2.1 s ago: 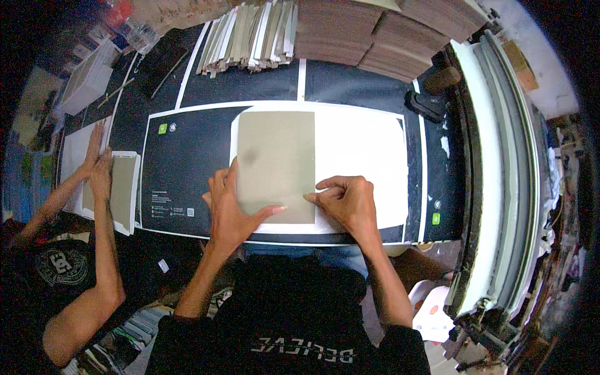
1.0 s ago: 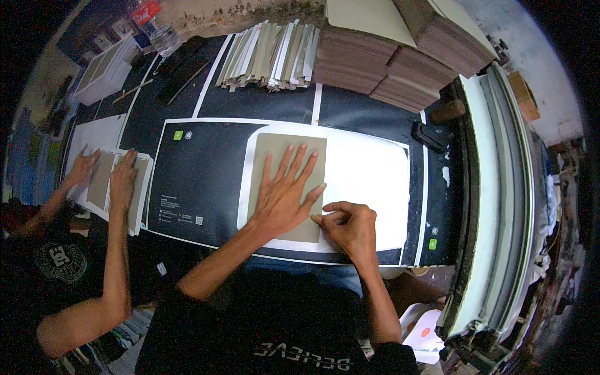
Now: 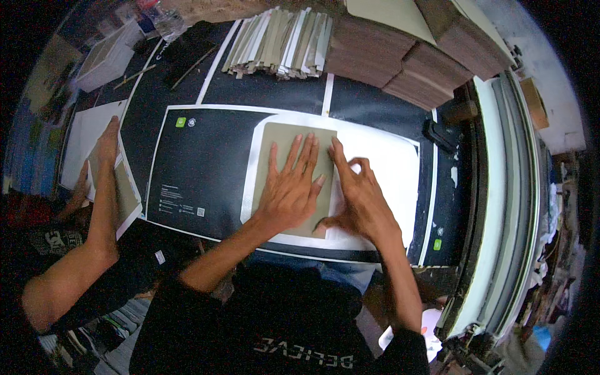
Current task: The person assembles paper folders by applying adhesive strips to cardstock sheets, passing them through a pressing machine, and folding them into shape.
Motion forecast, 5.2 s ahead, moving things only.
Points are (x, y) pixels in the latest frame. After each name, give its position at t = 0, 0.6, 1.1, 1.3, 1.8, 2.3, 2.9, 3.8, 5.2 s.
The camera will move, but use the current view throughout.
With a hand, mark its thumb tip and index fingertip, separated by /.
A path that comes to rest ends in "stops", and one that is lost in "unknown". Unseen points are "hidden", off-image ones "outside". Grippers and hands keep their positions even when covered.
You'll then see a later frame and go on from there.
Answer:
grey cardboard panel: (388, 14) (388, 14) (388, 14) outside (390, 172) (378, 185) (372, 191) stops
left hand: (321, 178)/(315, 141) (321, 179)/(314, 141) (314, 180)/(306, 142) (314, 180)/(303, 139) (356, 195)/(348, 154) (343, 220)/(341, 174) (334, 235)/(338, 183) (331, 233)/(348, 165) (329, 229)/(348, 165)
right hand: (327, 221)/(340, 142) (330, 214)/(335, 151) (398, 39)/(398, 19) (410, 29)/(402, 6) (413, 219)/(428, 206) (399, 221)/(408, 217) (394, 226)/(403, 224) (394, 227)/(403, 225) (367, 230)/(387, 162)

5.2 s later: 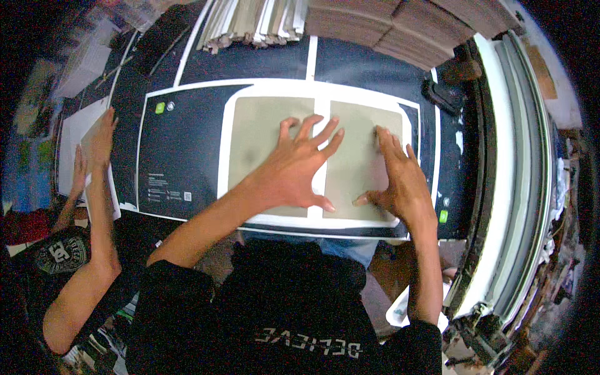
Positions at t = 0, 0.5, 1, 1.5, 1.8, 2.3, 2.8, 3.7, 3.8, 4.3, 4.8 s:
narrow white spine strip: hidden hidden (207, 20) (203, 23) (260, 6) (379, 157) (302, 167) (326, 159) (325, 159) (320, 158) (320, 158)
left hand: (324, 203)/(338, 132) (275, 66)/(268, 55) (205, 45)/(199, 50) (197, 50)/(186, 50) (221, 78)/(224, 74) (328, 211)/(329, 206) (309, 152)/(313, 140) (313, 140)/(307, 113) (313, 144)/(308, 113) (322, 163)/(322, 116) (321, 162)/(321, 115)
right hand: (366, 201)/(382, 126) (367, 201)/(391, 129) (366, 202)/(389, 130) (365, 200)/(390, 129) (360, 184)/(387, 132) (385, 164)/(377, 157) (346, 197)/(346, 186) (329, 218)/(331, 206) (326, 217)/(328, 205) (319, 214)/(323, 202) (320, 213)/(323, 203)

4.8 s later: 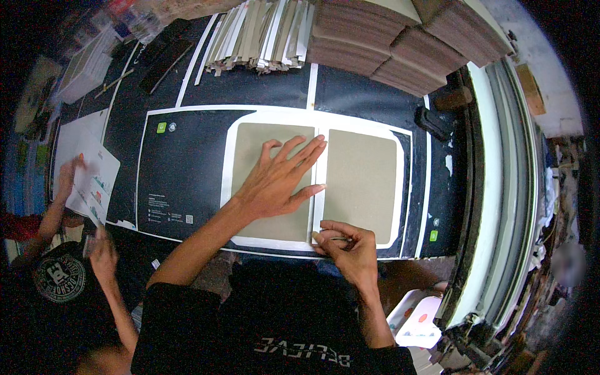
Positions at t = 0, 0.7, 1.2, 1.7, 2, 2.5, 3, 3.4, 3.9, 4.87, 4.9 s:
left hand: (320, 188)/(321, 143) (319, 191)/(322, 141) (318, 187)/(321, 140) (318, 185)/(318, 144) (317, 185)/(319, 144) (320, 188)/(319, 142) (321, 193)/(317, 138) (315, 184)/(314, 129) (313, 186)/(316, 124) (314, 206)/(316, 165) (314, 205)/(316, 165)
right hand: (318, 236)/(321, 226) (329, 221)/(330, 223) (315, 231)/(330, 224) (317, 236)/(333, 224) (314, 236)/(334, 223) (319, 232)/(333, 222) (312, 231)/(330, 217) (304, 219)/(328, 192) (324, 213)/(340, 201) (426, 218)/(426, 212) (426, 220)/(427, 213)

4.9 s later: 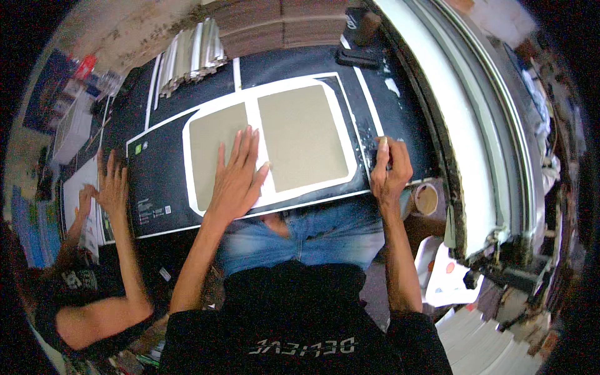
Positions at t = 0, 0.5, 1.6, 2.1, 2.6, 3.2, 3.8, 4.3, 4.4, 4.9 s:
grey cardboard panel: (221, 156) (220, 158) (223, 165) (218, 169) stops
grey cardboard panel: (303, 138) (302, 142) (304, 153) (297, 152) stops
narrow white spine strip: (260, 148) (258, 151) (259, 161) (253, 160) stops
white cover sheet: (262, 147) (260, 151) (261, 158) (255, 158) stops
left hand: (264, 167)/(253, 131) (264, 171)/(254, 139) (301, 122)/(297, 97) (315, 117)/(315, 95) (315, 117)/(313, 99) (312, 104)/(313, 101) (315, 125)/(312, 107) (315, 134)/(310, 114) (315, 136)/(310, 116) (316, 103)/(324, 81)
right hand: (383, 143)/(382, 136) (348, 196)/(352, 188) (259, 332)/(225, 279) (339, 116)/(341, 104) (329, 103)/(328, 96) (327, 104)/(327, 98) (329, 100)/(325, 96) (332, 94)/(327, 90) (332, 96)/(328, 92) (328, 106)/(327, 100)

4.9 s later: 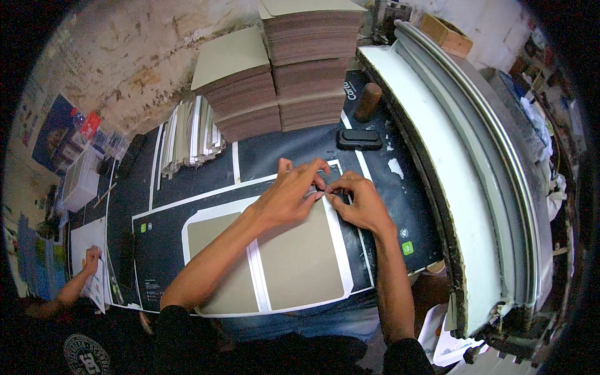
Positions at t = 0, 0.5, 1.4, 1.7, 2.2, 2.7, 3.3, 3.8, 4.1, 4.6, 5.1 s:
narrow white spine strip: (256, 261) (256, 261) (256, 261) (256, 261) (256, 261) (256, 261) (256, 261) (256, 261) (256, 261) (253, 277) (255, 263)
left hand: (318, 198)/(325, 174) (314, 196)/(321, 173) (315, 211)/(328, 183) (319, 196)/(336, 170) (314, 196)/(332, 170) (311, 229)/(317, 187) (314, 228)/(319, 191) (314, 229)/(322, 191) (312, 230)/(317, 190) (283, 239)/(275, 214) (212, 241)/(190, 219)
right hand: (330, 197)/(330, 190) (331, 197)/(331, 190) (337, 191)/(336, 184) (335, 198)/(334, 193) (333, 197)/(333, 192) (346, 179)/(344, 169) (351, 175)/(349, 161) (352, 175)/(350, 159) (351, 176)/(349, 159) (347, 176)/(348, 154) (245, 241)/(257, 240)

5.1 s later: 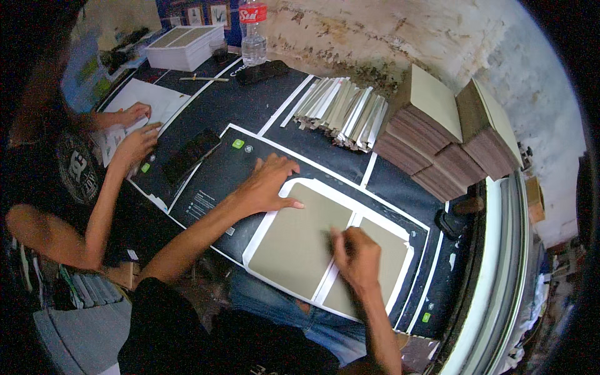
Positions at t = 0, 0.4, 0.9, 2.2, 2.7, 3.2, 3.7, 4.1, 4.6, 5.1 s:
left hand: (299, 208)/(294, 174) (303, 208)/(300, 177) (298, 187)/(297, 178) (296, 187)/(300, 181) (295, 190)/(298, 174) (296, 187)/(297, 157) (297, 186)/(295, 154) (297, 186)/(293, 152) (295, 190)/(297, 148) (300, 212)/(306, 170)
right hand: (339, 234)/(347, 241) (320, 235)/(328, 239) (310, 187)/(310, 175) (313, 190)/(312, 183) (313, 212)/(307, 186) (309, 189)/(305, 178) (310, 192)/(307, 181) (310, 199)/(306, 185) (315, 209)/(308, 189) (313, 205)/(317, 172)

